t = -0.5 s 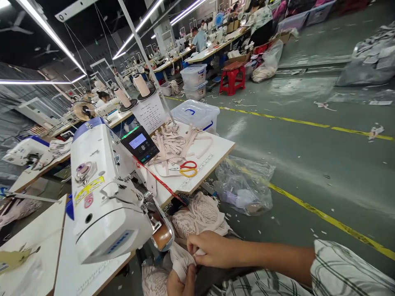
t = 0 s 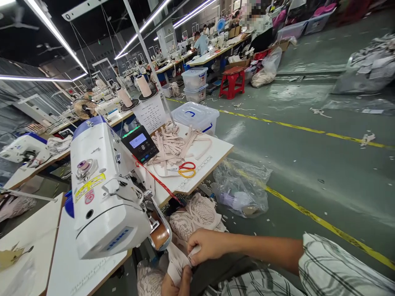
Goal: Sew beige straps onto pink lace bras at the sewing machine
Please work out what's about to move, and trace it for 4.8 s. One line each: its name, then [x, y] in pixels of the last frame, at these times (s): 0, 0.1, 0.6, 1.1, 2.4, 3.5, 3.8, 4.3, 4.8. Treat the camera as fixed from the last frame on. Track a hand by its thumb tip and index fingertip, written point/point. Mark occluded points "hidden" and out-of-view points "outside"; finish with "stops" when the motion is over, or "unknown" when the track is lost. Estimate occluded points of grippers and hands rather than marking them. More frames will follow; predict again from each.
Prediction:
pink lace bra: [177, 263] [178, 262] [175, 264] [170, 266] [173, 265] [154, 255] [153, 253] [150, 256] [148, 262]
left hand: [188, 263]/[187, 257] [189, 262]/[187, 257] [184, 265]/[186, 265] [179, 274]/[179, 265] [178, 256]/[180, 262] [172, 268]/[166, 247] [172, 264]/[164, 242] [171, 260]/[163, 239] [160, 268]/[161, 244]
right hand: [194, 267]/[190, 260] [193, 266]/[190, 260] [189, 262]/[189, 263] [185, 263]/[188, 266] [182, 260]/[182, 261] [165, 238]/[172, 236] [163, 235]/[160, 234] [166, 235]/[162, 236] [164, 235]/[159, 240]

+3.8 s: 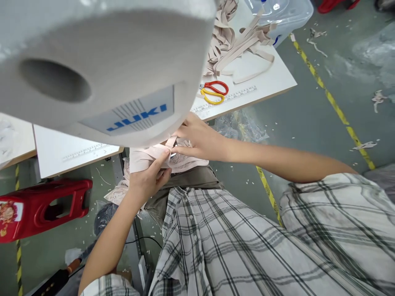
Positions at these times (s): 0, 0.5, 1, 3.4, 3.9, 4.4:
pink lace bra: [151, 158] [148, 159] [146, 164] [156, 161] [157, 159] [153, 161]
left hand: [167, 171]/[166, 152] [169, 168]/[167, 149] [157, 172]/[166, 153] [171, 159]/[159, 145] stops

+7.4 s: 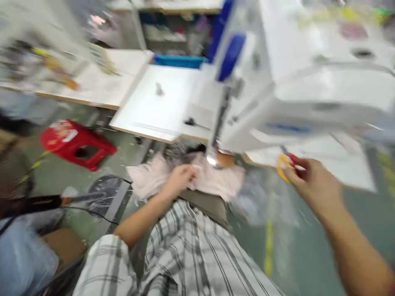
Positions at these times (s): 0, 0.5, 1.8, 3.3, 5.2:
red and yellow scissors: [289, 166] [231, 191] [224, 190] [300, 139] [300, 139]
pink lace bra: [199, 171] [224, 175] [213, 170] [244, 167] [217, 156]
left hand: [204, 168]/[200, 176] [225, 167]/[220, 174] [214, 163]/[208, 171] [243, 208]/[244, 162] [228, 167]/[233, 148]
right hand: [263, 163]/[257, 155] [237, 200]/[239, 187] [228, 190]/[227, 181] [261, 163]/[252, 162] unknown

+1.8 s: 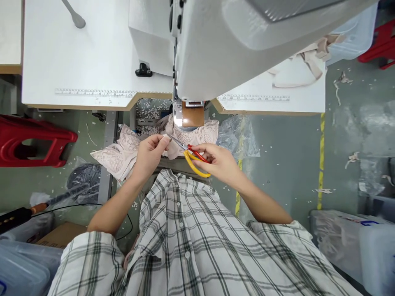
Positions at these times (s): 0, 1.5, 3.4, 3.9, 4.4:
red and yellow scissors: [193, 156] [252, 76] stops
pink lace bra: [172, 145] [174, 149] [159, 139] [152, 133] [152, 130]
left hand: [170, 137]/[167, 148] [207, 194]/[195, 131] [187, 136]/[186, 110] [187, 136]/[187, 111] [188, 136]/[188, 113]
right hand: [193, 161]/[191, 150] [219, 124]/[208, 125] unknown

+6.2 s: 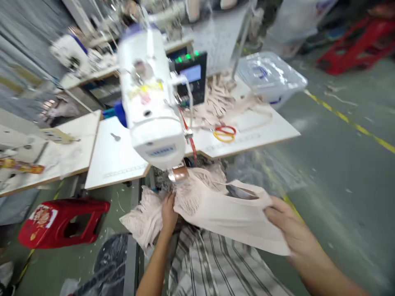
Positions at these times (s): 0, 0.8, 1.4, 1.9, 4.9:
pink lace bra: [222, 210] [195, 184] [204, 178] [204, 178] hidden
pink lace bra: [143, 217] [142, 212] [179, 233] [215, 194] [185, 179]
left hand: [175, 197]/[174, 189] [140, 211]/[139, 215] [173, 222]/[172, 229] [201, 182]/[200, 190] [176, 172]/[180, 168]
right hand: [249, 196]/[236, 196] [188, 180]/[191, 173] [178, 241]/[187, 231] [211, 138]/[211, 134] [177, 151]/[174, 149]

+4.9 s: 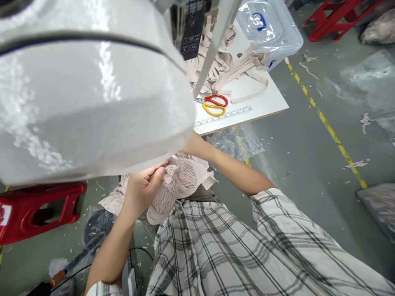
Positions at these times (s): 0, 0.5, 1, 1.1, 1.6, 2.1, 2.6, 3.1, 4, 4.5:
pink lace bra: [176, 183] [179, 178] [179, 178] [179, 178] [180, 180] [179, 199] [183, 197] [182, 196] [182, 196] [187, 198]
beige strap: hidden [165, 158] [165, 158] [165, 158] [157, 162] [174, 178] [170, 185] [170, 185] [170, 185] [173, 173]
left hand: [162, 170]/[167, 163] [156, 175]/[161, 168] [161, 174]/[166, 167] [161, 174]/[166, 167] [155, 172]/[150, 171] [168, 206]/[169, 207] [145, 217]/[142, 205] outside/[105, 274] unknown
right hand: [161, 138]/[157, 135] [161, 136]/[157, 133] [162, 136]/[159, 133] [163, 136]/[159, 133] [164, 138]/[163, 138] [184, 186]/[191, 189] unknown

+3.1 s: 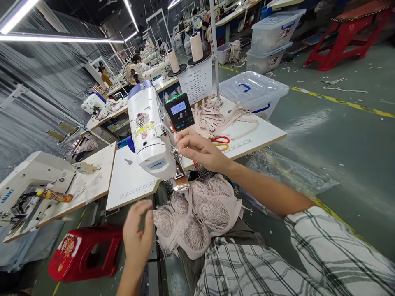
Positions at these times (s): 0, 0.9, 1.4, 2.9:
beige strap: [190, 203] [190, 203] [192, 192] [189, 198]
right hand: [181, 152]/[180, 156] [187, 170]/[180, 172] [186, 170]/[190, 174] [233, 174]/[226, 177]

